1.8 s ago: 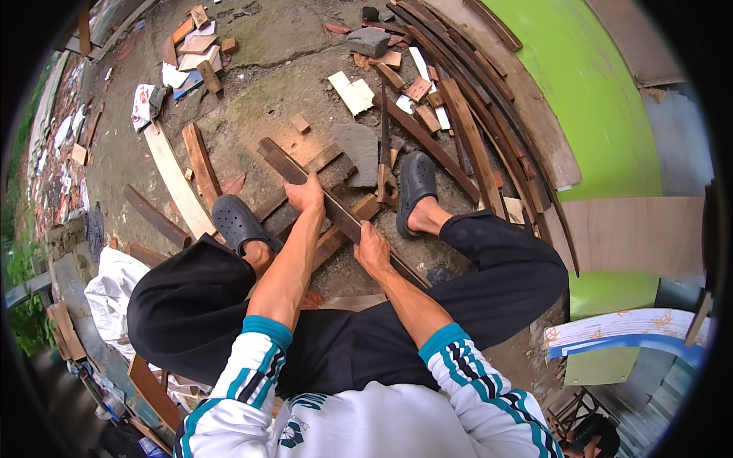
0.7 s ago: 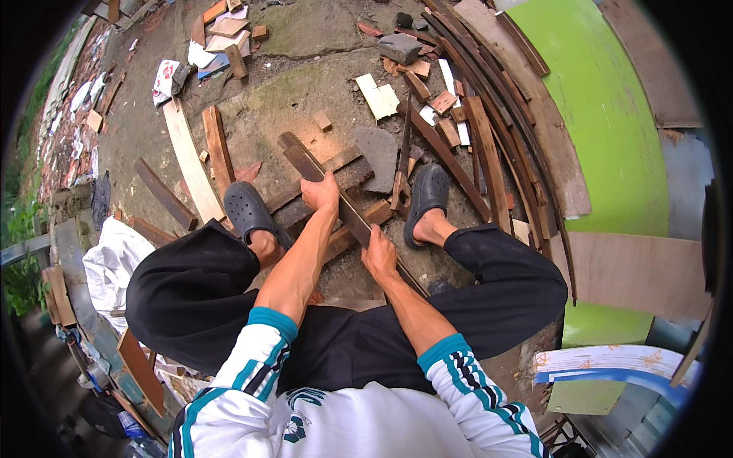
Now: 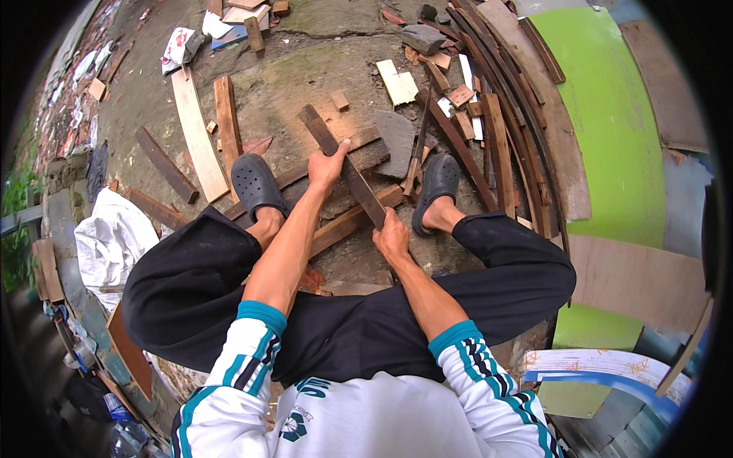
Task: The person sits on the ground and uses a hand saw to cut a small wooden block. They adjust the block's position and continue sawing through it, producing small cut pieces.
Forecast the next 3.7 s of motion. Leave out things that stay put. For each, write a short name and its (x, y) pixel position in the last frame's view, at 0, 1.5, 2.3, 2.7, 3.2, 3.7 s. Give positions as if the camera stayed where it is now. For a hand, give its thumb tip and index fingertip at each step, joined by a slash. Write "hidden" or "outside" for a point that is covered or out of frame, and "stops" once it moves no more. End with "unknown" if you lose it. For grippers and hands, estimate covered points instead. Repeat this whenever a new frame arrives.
left hand: (349, 142)/(334, 158) (330, 211)/(325, 217) (324, 195)/(319, 199) (300, 144)/(297, 148) (340, 127)/(333, 134) (344, 128)/(317, 129)
right hand: (376, 230)/(387, 208) (391, 215)/(390, 209) (393, 218)/(392, 218) (400, 223)/(403, 219) (405, 166)/(402, 157) (333, 125)/(344, 115)

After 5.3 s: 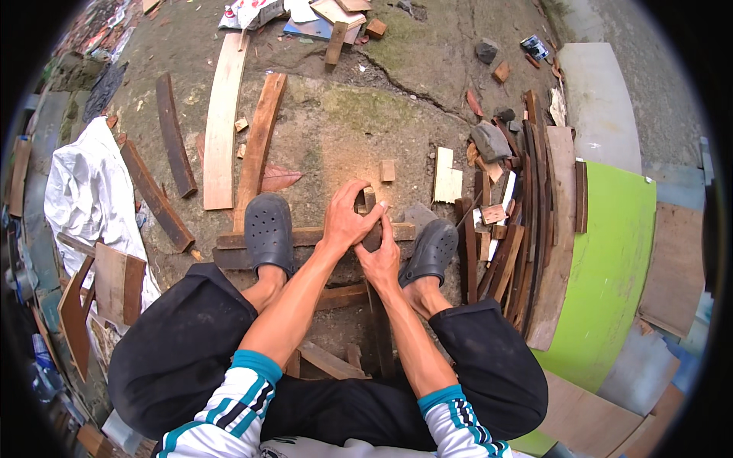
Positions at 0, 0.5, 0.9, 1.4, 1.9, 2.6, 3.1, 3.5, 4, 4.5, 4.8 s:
dark wooden beam with notched end: (377, 292) (374, 291) (374, 289) (375, 290) (376, 282) (376, 285) (376, 284) (374, 282) (378, 278) stops
thin metal nail: hidden hidden hidden hidden (414, 208) (392, 185) (375, 184) (372, 181) (369, 177) (365, 174) (361, 180)
left hand: (381, 204)/(366, 184) (381, 198)/(365, 179) (381, 199)/(359, 171) (390, 213)/(350, 189) (392, 216)/(352, 197) (394, 216)/(350, 196) (399, 217)/(351, 193) (400, 228)/(352, 188) (393, 230)/(361, 186) stops
right hand: (354, 240)/(384, 208) (352, 232)/(382, 201) (353, 231)/(383, 200) (358, 231)/(383, 202) (424, 206)/(420, 201) (394, 188)/(397, 181) (381, 188)/(382, 174) (375, 201)/(375, 197) (364, 197)/(369, 194) (377, 164)/(370, 158) (380, 190)/(374, 185)

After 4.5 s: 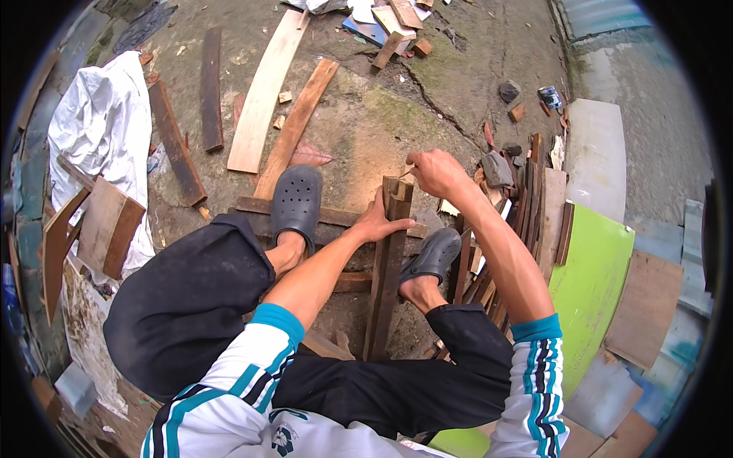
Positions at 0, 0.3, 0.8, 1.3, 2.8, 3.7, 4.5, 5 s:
dark wooden beam with notched end: (391, 266) (392, 267) (392, 266) (391, 267) (391, 268) (391, 267) (393, 267) (388, 296)
thin metal nail: (404, 174) (395, 179) hidden hidden (400, 139) hidden (419, 161) (390, 206)
left hand: (413, 227)/(383, 184) (413, 228)/(384, 184) (413, 227)/(387, 184) (414, 230)/(385, 186) (412, 229)/(384, 184) (413, 229)/(387, 183) (414, 227)/(384, 186) (389, 200)/(391, 203)
right hand: (417, 168)/(411, 162) (410, 191)/(405, 186) (407, 188)/(407, 188) (413, 154)/(412, 151) (403, 164)/(406, 164) (398, 186)/(400, 186) (423, 161)/(424, 160) (390, 219)/(395, 210)

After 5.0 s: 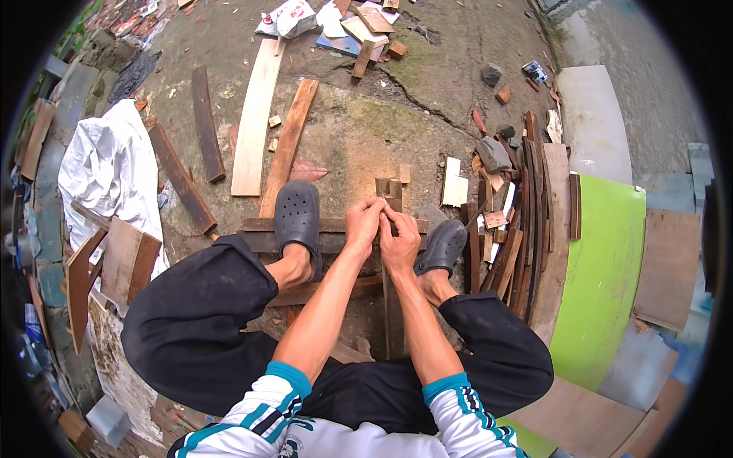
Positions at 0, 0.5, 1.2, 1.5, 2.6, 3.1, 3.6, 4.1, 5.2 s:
thin metal nail: (381, 205) (373, 189) hidden hidden hidden hidden hidden hidden hidden
left hand: (381, 199)/(384, 203) (373, 193)/(369, 193) (377, 194)/(365, 202) (381, 194)/(369, 198) (381, 194)/(372, 193) (355, 199)/(348, 195) (382, 194)/(372, 193) (334, 213)/(331, 209) (379, 195)/(372, 195)
right hand: (383, 217)/(386, 207) (380, 213)/(407, 197) (382, 215)/(400, 201) stops

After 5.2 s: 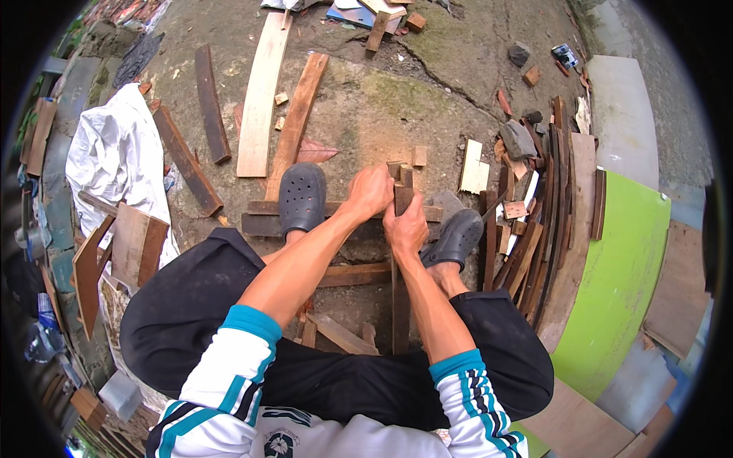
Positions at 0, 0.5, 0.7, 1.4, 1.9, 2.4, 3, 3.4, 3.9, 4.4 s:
dark wooden beam with notched end: (400, 277) (400, 278) (400, 277) (401, 277) (400, 278) (400, 276) (402, 276) (402, 264) (418, 248) (434, 252)
plain brown wooden beam: (393, 272) (393, 272) (393, 272) (393, 272) (393, 272) (393, 272) (393, 272) (393, 272) (398, 253) (401, 257)
thin metal nail: hidden (371, 179) (389, 179) hidden hidden (350, 190) (408, 229) hidden hidden hidden
left hand: (391, 180)/(384, 179) (367, 184)/(360, 186) (389, 178)/(380, 181) (372, 180)/(364, 183) (393, 179)/(385, 181) (349, 191)/(342, 197) (409, 238)/(406, 235) (378, 197)/(375, 194) (387, 185)/(380, 173) (408, 201)/(377, 183)
right hand: (392, 202)/(413, 188) (393, 201)/(414, 189) (393, 201)/(413, 188) (394, 201)/(414, 188) (393, 201)/(413, 188) (391, 200)/(414, 186) (413, 224)/(410, 224) (391, 232)/(419, 224) (407, 246)/(427, 234) (421, 258)/(445, 243)

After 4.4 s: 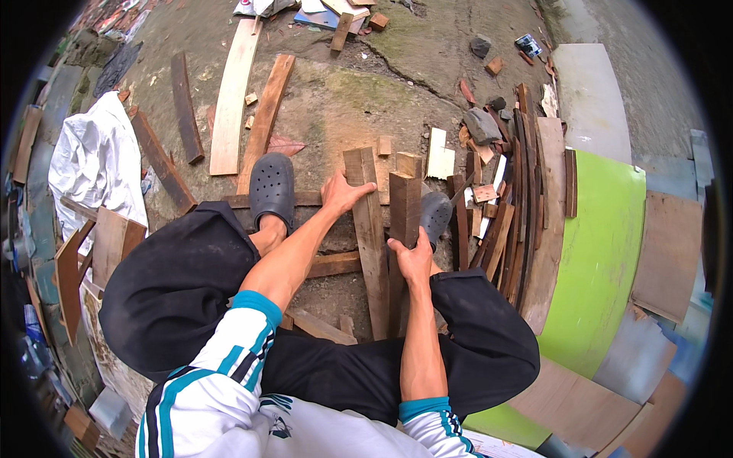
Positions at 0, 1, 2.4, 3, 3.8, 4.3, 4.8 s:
dark wooden beam with notched end: (403, 235) (425, 232) (513, 277) (490, 241) (395, 235) (368, 247) (373, 247)
plain brown wooden beam: (370, 240) (364, 242) (363, 253) (375, 247) (366, 241) (363, 180) hidden
left hand: (374, 187)/(344, 174) (361, 184)/(335, 173) (351, 192)/(375, 193) (383, 189)/(357, 180) (361, 192)/(344, 181) (336, 191)/(359, 193) (367, 173)/(362, 190)
right hand: (390, 242)/(415, 227) (408, 252)/(431, 229) (523, 296)/(513, 248) (503, 262)/(471, 226) (406, 218)/(386, 222) (363, 233)/(350, 237) (354, 253)/(378, 238)

